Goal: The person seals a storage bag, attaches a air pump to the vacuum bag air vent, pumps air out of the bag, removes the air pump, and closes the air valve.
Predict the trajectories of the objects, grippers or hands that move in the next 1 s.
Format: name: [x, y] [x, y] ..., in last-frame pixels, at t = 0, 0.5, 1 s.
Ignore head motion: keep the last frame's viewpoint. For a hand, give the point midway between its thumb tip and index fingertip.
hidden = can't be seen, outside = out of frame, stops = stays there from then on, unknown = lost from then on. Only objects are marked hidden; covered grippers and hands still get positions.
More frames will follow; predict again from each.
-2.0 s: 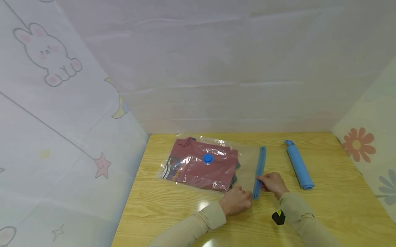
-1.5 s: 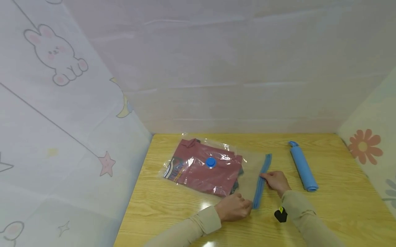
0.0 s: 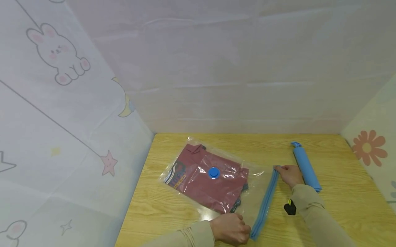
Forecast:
right hand: [283, 170] [283, 173] [283, 180]

